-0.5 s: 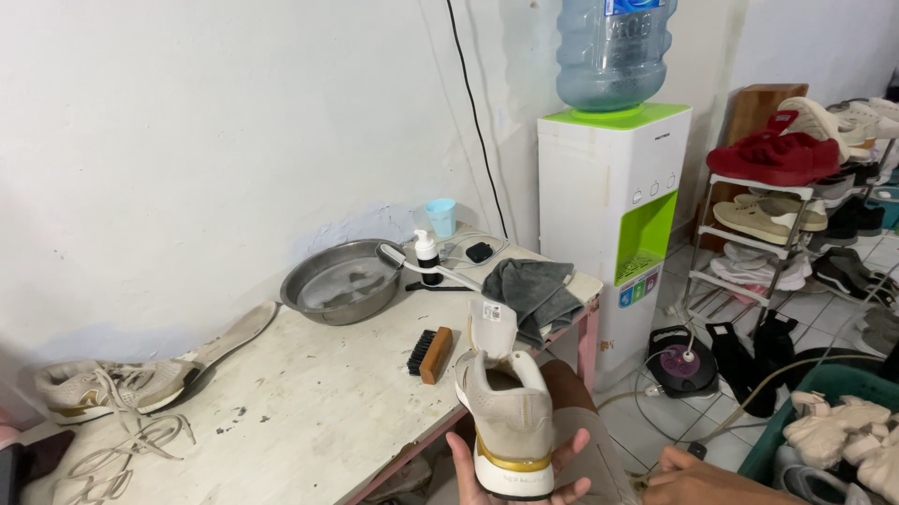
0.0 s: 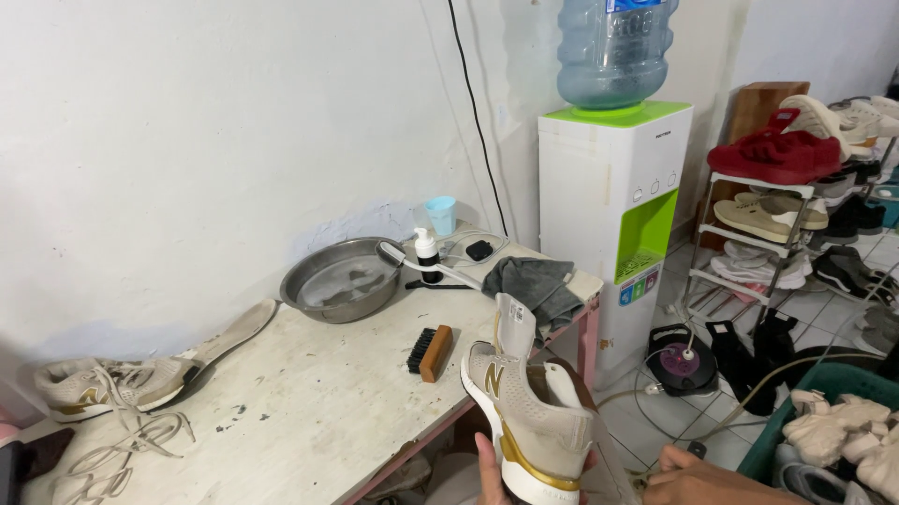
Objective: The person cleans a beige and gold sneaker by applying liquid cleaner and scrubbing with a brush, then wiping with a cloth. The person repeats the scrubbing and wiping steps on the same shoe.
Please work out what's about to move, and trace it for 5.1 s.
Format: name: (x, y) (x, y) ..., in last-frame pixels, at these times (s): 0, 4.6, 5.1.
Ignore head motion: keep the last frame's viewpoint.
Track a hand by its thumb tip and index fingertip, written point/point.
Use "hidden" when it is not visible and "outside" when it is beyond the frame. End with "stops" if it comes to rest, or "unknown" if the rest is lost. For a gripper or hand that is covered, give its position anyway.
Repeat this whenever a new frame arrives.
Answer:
beige and gold sneaker: (525, 418) hidden (332, 448)
thin black detailing brush: (437, 286) (472, 316) (467, 447)
curved black detailing brush: (694, 453) (440, 322) (440, 322)
right hand: outside (490, 306)/(475, 318) (471, 450)/(462, 434)

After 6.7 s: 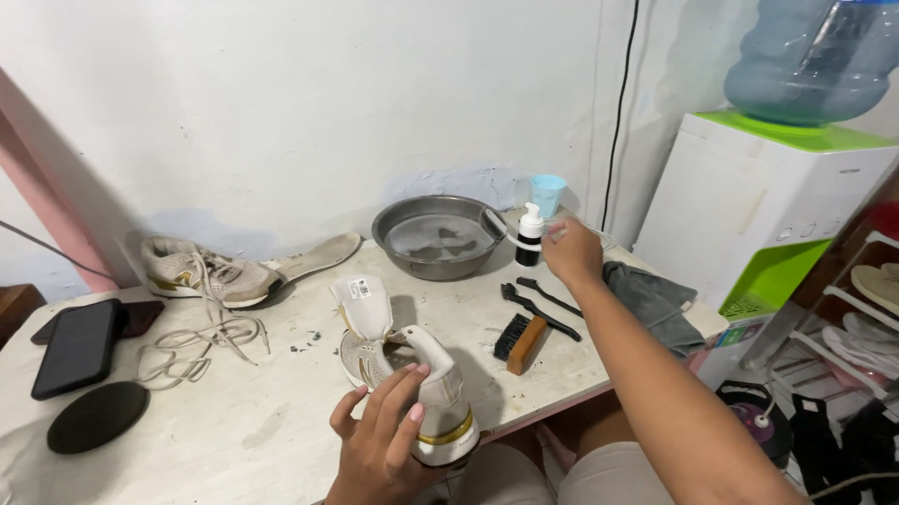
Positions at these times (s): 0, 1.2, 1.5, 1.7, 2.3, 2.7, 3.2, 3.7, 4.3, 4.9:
beige and gold sneaker: (410, 382) (430, 398) (423, 398) (422, 399) (432, 395) (437, 398) (439, 397) (439, 395) (424, 401) (418, 407)
black foam cleaner bottle with white pump: (530, 236) (524, 472) (523, 471) (517, 474) (524, 465) (516, 475) (521, 472) (539, 464) (616, 376) (589, 290)
left hand: (454, 431)/(421, 407) (458, 439)/(466, 420) (498, 460)/(438, 405) (496, 459)/(439, 403) (505, 474)/(434, 375) (505, 476)/(463, 394) (512, 457)/(466, 391) (515, 474)/(454, 387) (492, 485)/(422, 389) (485, 496)/(419, 387)
right hand: (547, 235)/(547, 235) (512, 471)/(507, 421) (517, 472)/(513, 420) (512, 477)/(504, 417) (513, 471)/(522, 398) (522, 494)/(505, 416) (524, 485)/(514, 413) (534, 476)/(538, 408) (637, 353)/(657, 301) (587, 277)/(613, 255)

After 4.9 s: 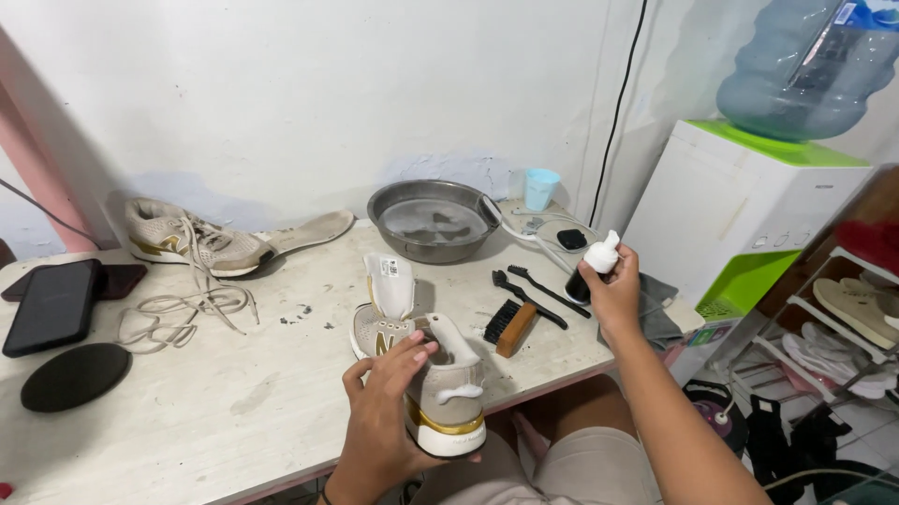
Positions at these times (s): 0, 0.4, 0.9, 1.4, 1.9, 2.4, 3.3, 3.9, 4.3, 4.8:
beige and gold sneaker: (424, 372) (423, 372) (424, 373) (422, 375) (410, 373) (407, 376) (418, 373) (422, 372) (430, 374) (431, 374)
thin black detailing brush: (549, 292) (549, 292) (548, 295) (490, 237) (452, 224) (459, 208) (565, 2) (473, 191) (519, 127) (519, 170)
black foam cleaner bottle with white pump: (593, 269) (576, 265) (564, 260) stops
left hand: (484, 459)/(427, 352) (486, 457)/(429, 353) (487, 455)/(430, 354) (488, 455)/(424, 359) (474, 457)/(413, 356) (474, 461)/(412, 358) (452, 416)/(450, 376) (433, 397)/(452, 378) (463, 419)/(461, 380) (471, 450)/(464, 375)
right hand: (584, 263)/(610, 243) (565, 269)/(589, 244) (564, 308)/(573, 312) (521, 246)/(507, 239) (478, 226)/(463, 231) (490, 203)/(471, 214) (593, 58)/(591, 17) (493, 193)/(478, 192) (531, 148)/(531, 125) (529, 186)/(518, 173)

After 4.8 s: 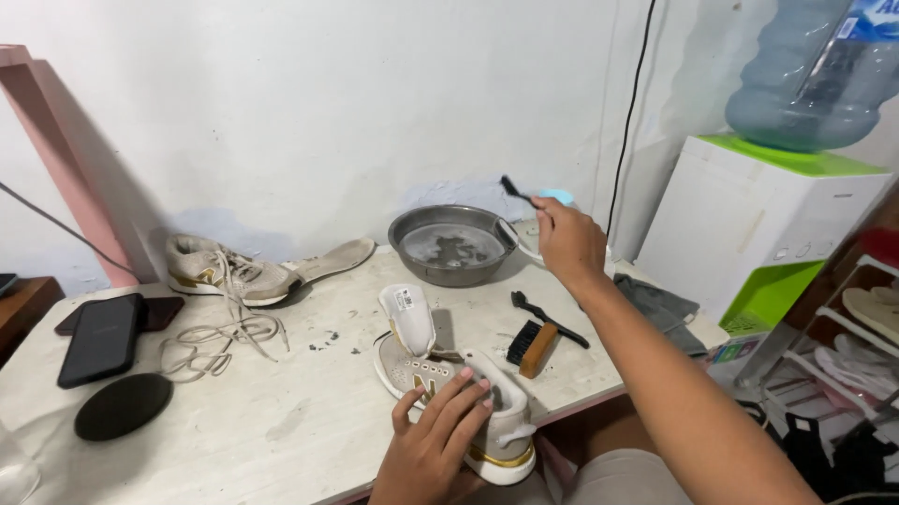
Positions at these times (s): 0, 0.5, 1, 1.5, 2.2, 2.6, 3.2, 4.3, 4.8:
beige and gold sneaker: (458, 400) (457, 399) (473, 427) (482, 429) (474, 433) (476, 433) (497, 435) stops
thin black detailing brush: (535, 203) (522, 213) (644, 263) (650, 455) (603, 454) (610, 448) (648, 437) (610, 453) (621, 437)
left hand: (500, 474)/(490, 400) (500, 475)/(487, 404) outside/(503, 391) outside/(511, 408) outside/(502, 411) outside/(509, 414) outside/(540, 411) outside/(548, 413) outside/(551, 417)
right hand: (543, 212)/(533, 200) (524, 216)/(518, 212) (647, 281)/(639, 270) (671, 454)/(665, 441) (608, 459)/(620, 469) (614, 447)/(635, 464) (655, 456)/(665, 460) (613, 462)/(623, 457) (618, 445)/(636, 434)

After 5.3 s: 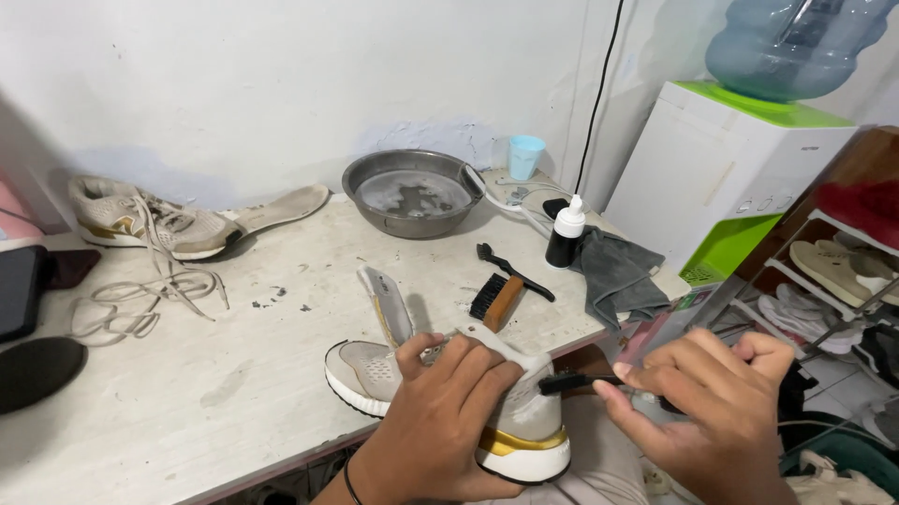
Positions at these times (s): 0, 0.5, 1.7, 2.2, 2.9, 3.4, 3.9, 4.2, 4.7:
beige and gold sneaker: (458, 397) (457, 396) (476, 397) (473, 394) (479, 402) (491, 415) (493, 414) (490, 417) (500, 413)
thin black detailing brush: (607, 382) (574, 393) (597, 390) (615, 377) (597, 407) (611, 397) (601, 401) (593, 417) (613, 404)
left hand: (542, 487)/(515, 373) (543, 478)/(512, 365) (573, 469)/(535, 371) (562, 471)/(531, 368) (568, 494)/(529, 398) outside/(513, 420) outside/(511, 426) (494, 433)/(505, 434) (543, 497)/(519, 437)
right hand: (598, 373)/(633, 394) (561, 399)/(586, 394) (585, 404)/(608, 393) (594, 375)/(635, 393) (579, 415)/(614, 423) (602, 410)/(624, 403) (593, 411)/(610, 410) (584, 425)/(619, 433) (598, 406)/(631, 410)

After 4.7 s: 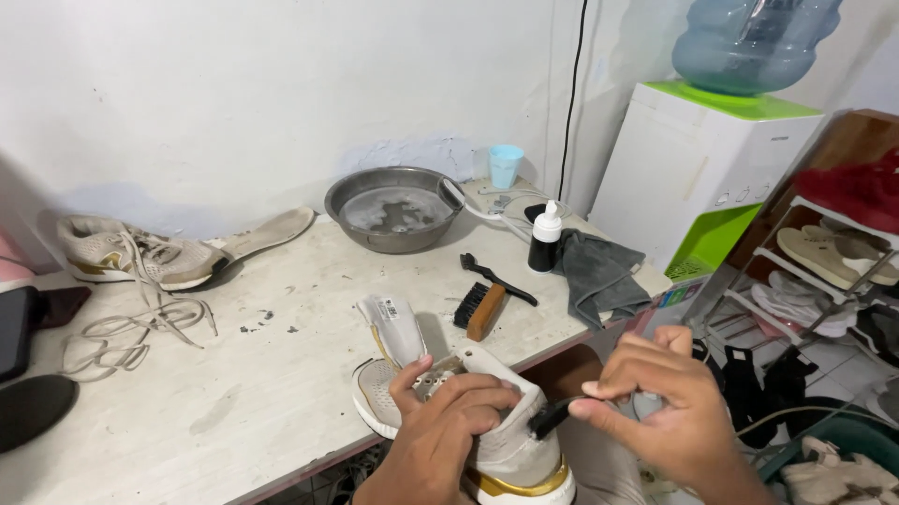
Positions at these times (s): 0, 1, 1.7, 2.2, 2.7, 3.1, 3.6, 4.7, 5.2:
beige and gold sneaker: (466, 421) (460, 411) (456, 404) (456, 398) (456, 397) (452, 393) (450, 393) (448, 389) (456, 384)
thin black detailing brush: (582, 404) (575, 407) (586, 381) (567, 391) (557, 416) (552, 405) (542, 411) (548, 401) (575, 366)
left hand: (503, 500)/(490, 443) outside/(499, 410) (543, 455)/(515, 385) (543, 458)/(513, 374) (547, 451)/(515, 379) (549, 462)/(506, 376) (539, 445)/(506, 375) (541, 438)/(507, 374) (547, 439)/(510, 366)
right hand: (568, 407)/(599, 408) (560, 421)/(584, 411) (572, 377)/(612, 393) (549, 400)/(578, 388) (528, 403)/(573, 424) (529, 399)/(561, 406) (511, 398)/(556, 419) (525, 386)/(577, 417) (551, 379)/(581, 366)

